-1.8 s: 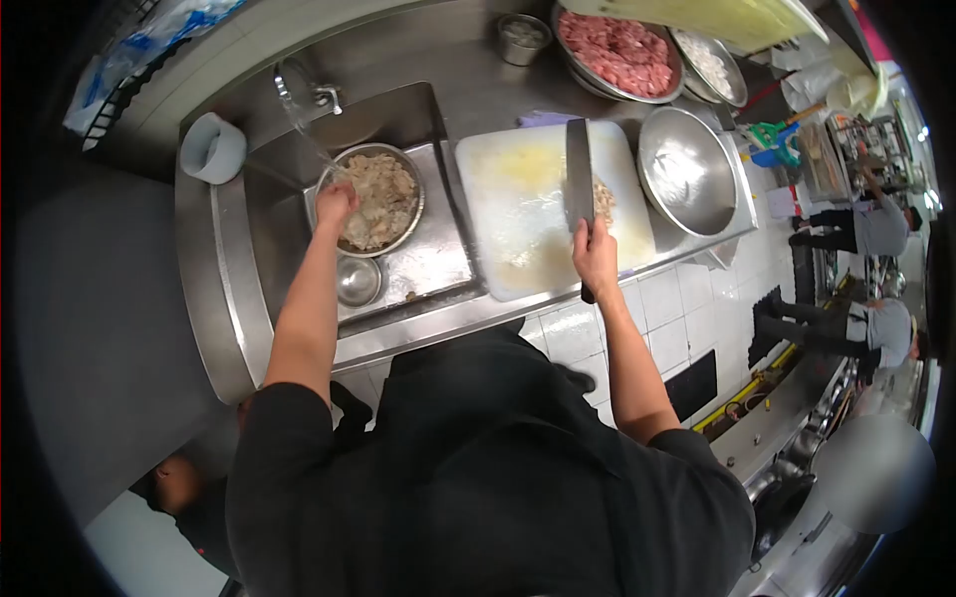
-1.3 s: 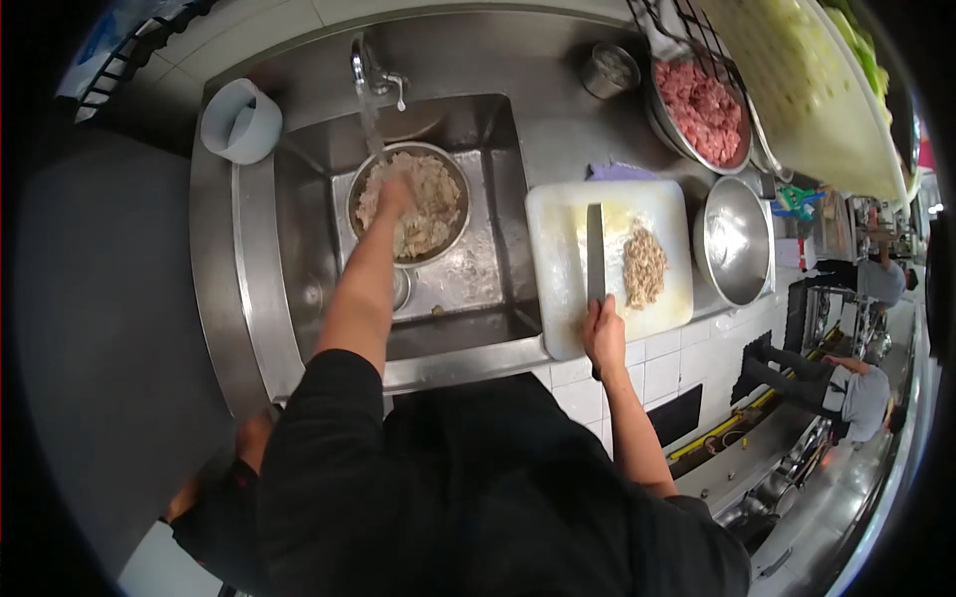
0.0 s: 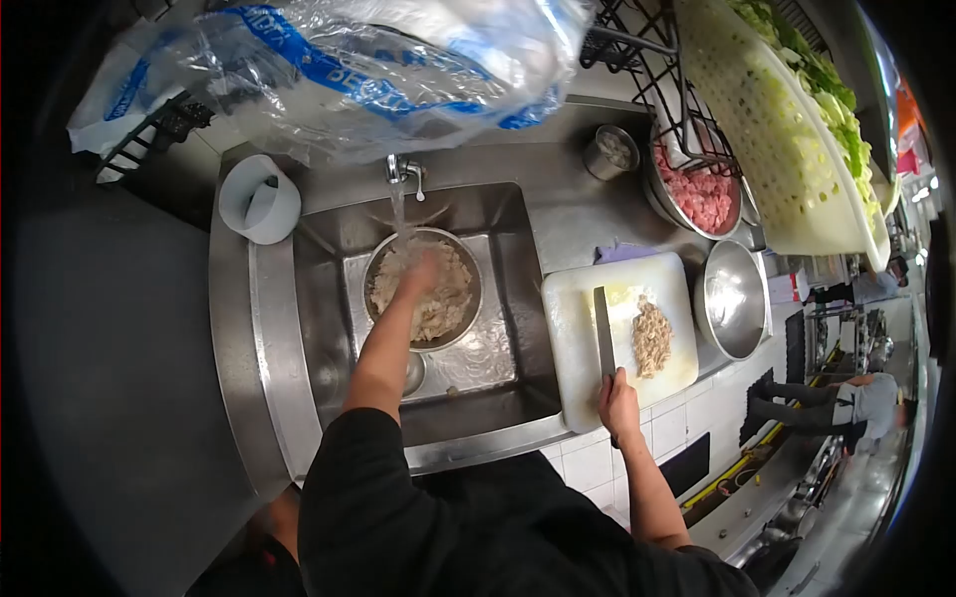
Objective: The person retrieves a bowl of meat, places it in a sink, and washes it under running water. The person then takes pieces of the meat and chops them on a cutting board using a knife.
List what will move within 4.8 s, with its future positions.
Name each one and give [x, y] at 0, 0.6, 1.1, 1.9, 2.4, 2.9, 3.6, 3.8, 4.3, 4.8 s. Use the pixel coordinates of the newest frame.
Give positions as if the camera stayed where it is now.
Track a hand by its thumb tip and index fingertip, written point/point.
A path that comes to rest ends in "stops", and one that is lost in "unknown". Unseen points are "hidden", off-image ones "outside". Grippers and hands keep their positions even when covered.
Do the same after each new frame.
large kitchen knife: [605, 346] [606, 343] [605, 344] [607, 342] [616, 343] [656, 364] [656, 361] [653, 362] [642, 337] [640, 347]
clump of pale meat: hidden hidden hidden [409, 274] [507, 276] [596, 352] [605, 380] stops
left hand: [433, 269]/[432, 260] [445, 201]/[442, 185] [411, 253]/[410, 253] [397, 275]/[393, 267] [506, 296]/[505, 279] [586, 367]/[584, 351] [639, 378]/[643, 368] [637, 377]/[638, 369] stops
right hand: [607, 380]/[613, 382] [608, 377]/[613, 380] [608, 378]/[613, 382] [609, 382]/[614, 384] [618, 379]/[621, 377] [655, 398]/[654, 397] [661, 402]/[661, 394] [658, 404]/[657, 395] [643, 379]/[644, 376] [647, 394]/[646, 385]

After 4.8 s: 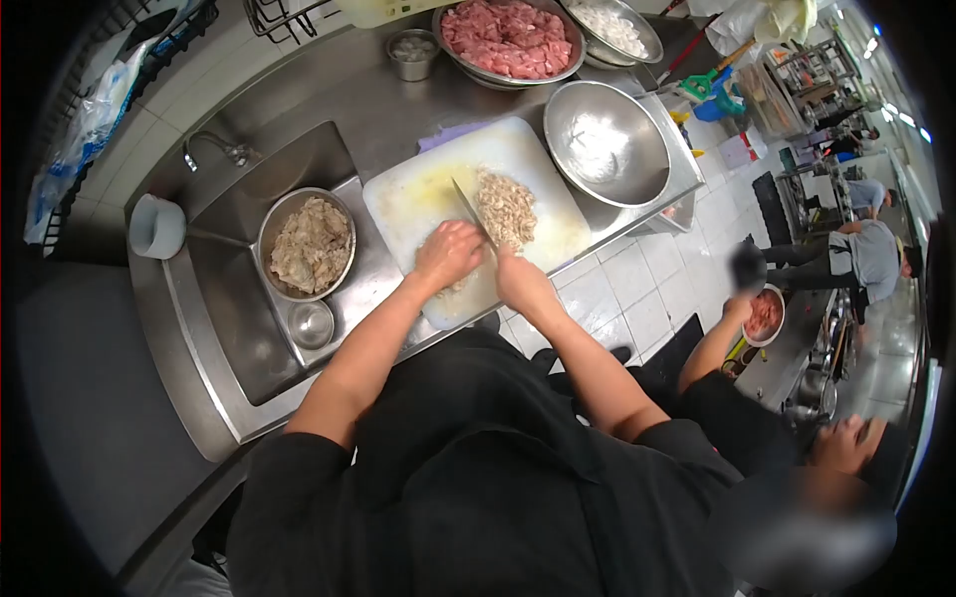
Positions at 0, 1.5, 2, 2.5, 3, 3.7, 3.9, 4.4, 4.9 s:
large kitchen knife: [478, 221] [474, 210] [478, 236] [464, 204] [479, 251] [468, 232] [460, 228] [457, 219] [458, 229]
right hand: [505, 270]/[507, 261] [495, 248]/[495, 239] [497, 272]/[500, 268] [480, 243]/[483, 236] [517, 304]/[515, 295] [506, 276]/[503, 269] [494, 271]/[492, 264] [493, 258]/[489, 247] [493, 275]/[491, 267]

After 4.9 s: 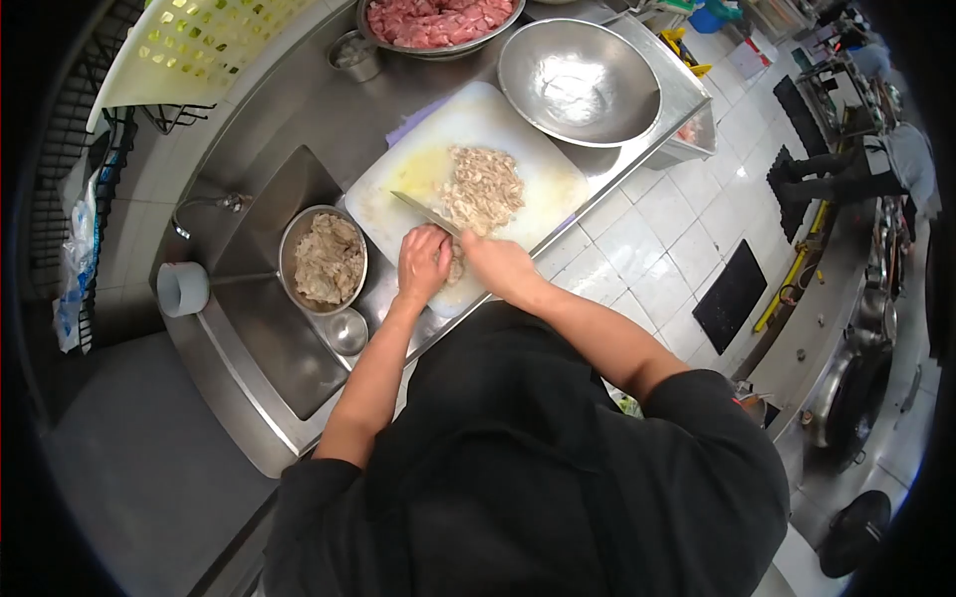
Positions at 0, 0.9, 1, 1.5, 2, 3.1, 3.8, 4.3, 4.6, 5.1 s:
large kitchen knife: [433, 218] [429, 218] [452, 237] [467, 211] [440, 241] [480, 219] [444, 224] [422, 210] [431, 218] [447, 238]
left hand: [448, 242]/[446, 235] [446, 239]/[443, 232] [446, 244]/[444, 237] [435, 254]/[434, 234] [424, 259]/[419, 241] [453, 248]/[436, 219] [456, 248]/[447, 230] [450, 250]/[445, 236] stops
right hand: [480, 255]/[478, 247] [475, 250]/[477, 242] [490, 272]/[491, 264] [507, 252]/[507, 240] [480, 290]/[484, 276] [512, 263]/[519, 253] [490, 264]/[489, 255] [470, 247]/[468, 238] [473, 258]/[475, 246] [500, 276]/[498, 264]

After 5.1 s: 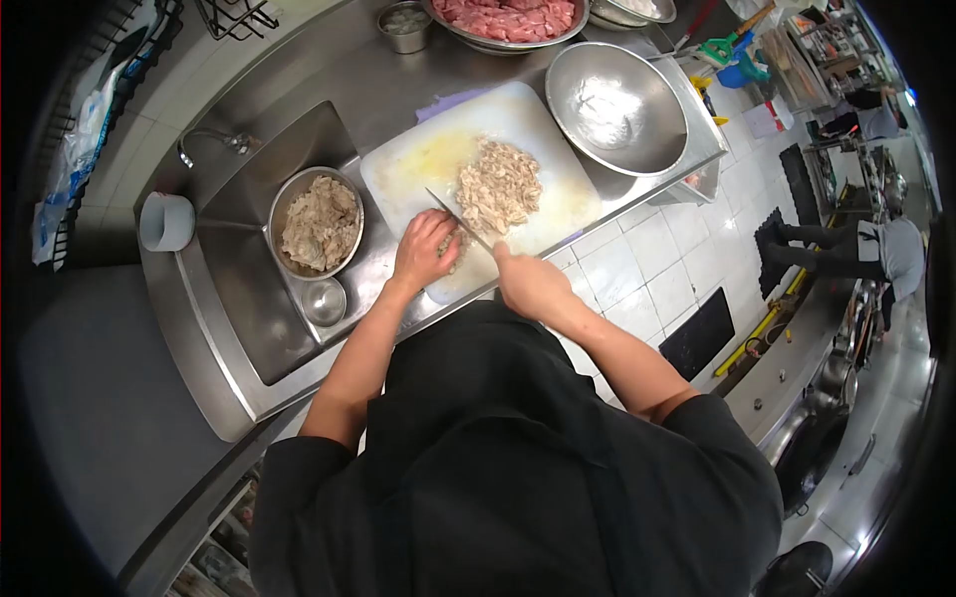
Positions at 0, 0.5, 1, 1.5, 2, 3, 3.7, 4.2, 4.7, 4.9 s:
large kitchen knife: [466, 225] [464, 229] [459, 220] [459, 232] [451, 220] [449, 212] [441, 217] [452, 213] [426, 213] [442, 225]
left hand: [457, 238]/[454, 224] [455, 239]/[452, 228] [453, 241]/[451, 230] [451, 242]/[451, 233] [444, 242]/[442, 234] [449, 253]/[443, 235] [450, 248]/[449, 235] [451, 255]/[447, 243] stops
right hand: [511, 273]/[510, 261] [507, 276]/[505, 266] [505, 266]/[504, 253] [494, 274]/[493, 262] [498, 264]/[498, 254] [492, 251]/[492, 238] [482, 253]/[484, 242] [491, 254]/[492, 242] [466, 247]/[466, 236] [491, 268]/[491, 255]

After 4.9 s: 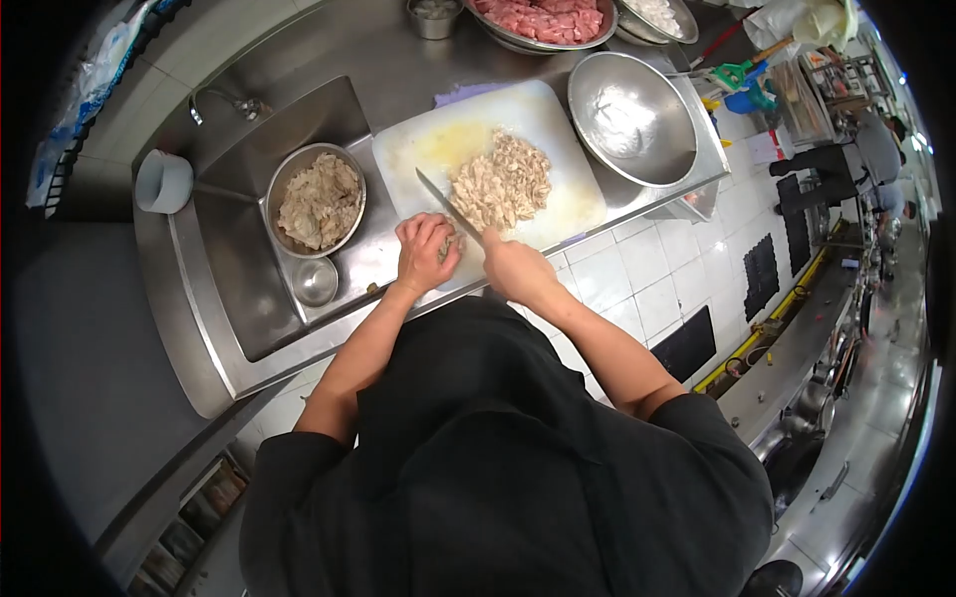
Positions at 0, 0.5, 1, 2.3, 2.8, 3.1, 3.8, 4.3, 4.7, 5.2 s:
large kitchen knife: [454, 212] [455, 207] [436, 211] [431, 219] [469, 197] [462, 198] [453, 218] [458, 199] [427, 194] [424, 193]
right hand: [499, 259]/[500, 247] [490, 249]/[490, 239] [474, 252]/[475, 237] [469, 263]/[471, 252] [501, 238]/[504, 228] [501, 242]/[500, 229] [494, 257]/[492, 247] [495, 245]/[497, 232] [468, 239]/[468, 225] [463, 231]/[464, 221]

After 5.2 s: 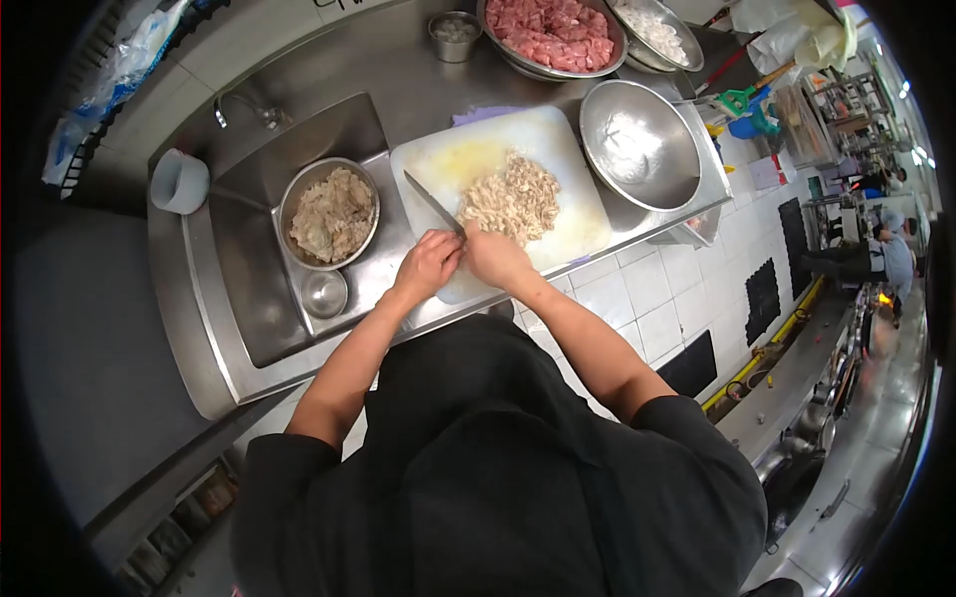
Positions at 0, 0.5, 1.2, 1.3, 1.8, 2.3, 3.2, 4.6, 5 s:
large kitchen knife: [441, 210] [436, 212] [443, 214] [442, 211] [435, 220] [440, 225] [437, 209] [532, 167] [461, 186]
pile of chopped pale meat: [512, 199] [512, 199] [512, 199] [512, 199] [512, 199] [512, 199] [512, 199] [544, 159] [530, 166]
left hand: [459, 256]/[460, 245] [454, 262]/[458, 250] [453, 260]/[455, 249] [451, 259]/[453, 248] [443, 262]/[449, 252] [438, 262]/[445, 256] [435, 263]/[435, 256] [339, 198]/[332, 183] [322, 198]/[313, 193]
right hand: [477, 250]/[478, 239] [474, 251]/[474, 241] [467, 255]/[470, 245] [468, 245]/[472, 235] [470, 260]/[470, 248] [465, 258]/[466, 249] [459, 244]/[466, 236] [536, 202]/[549, 194] [468, 232]/[478, 224]

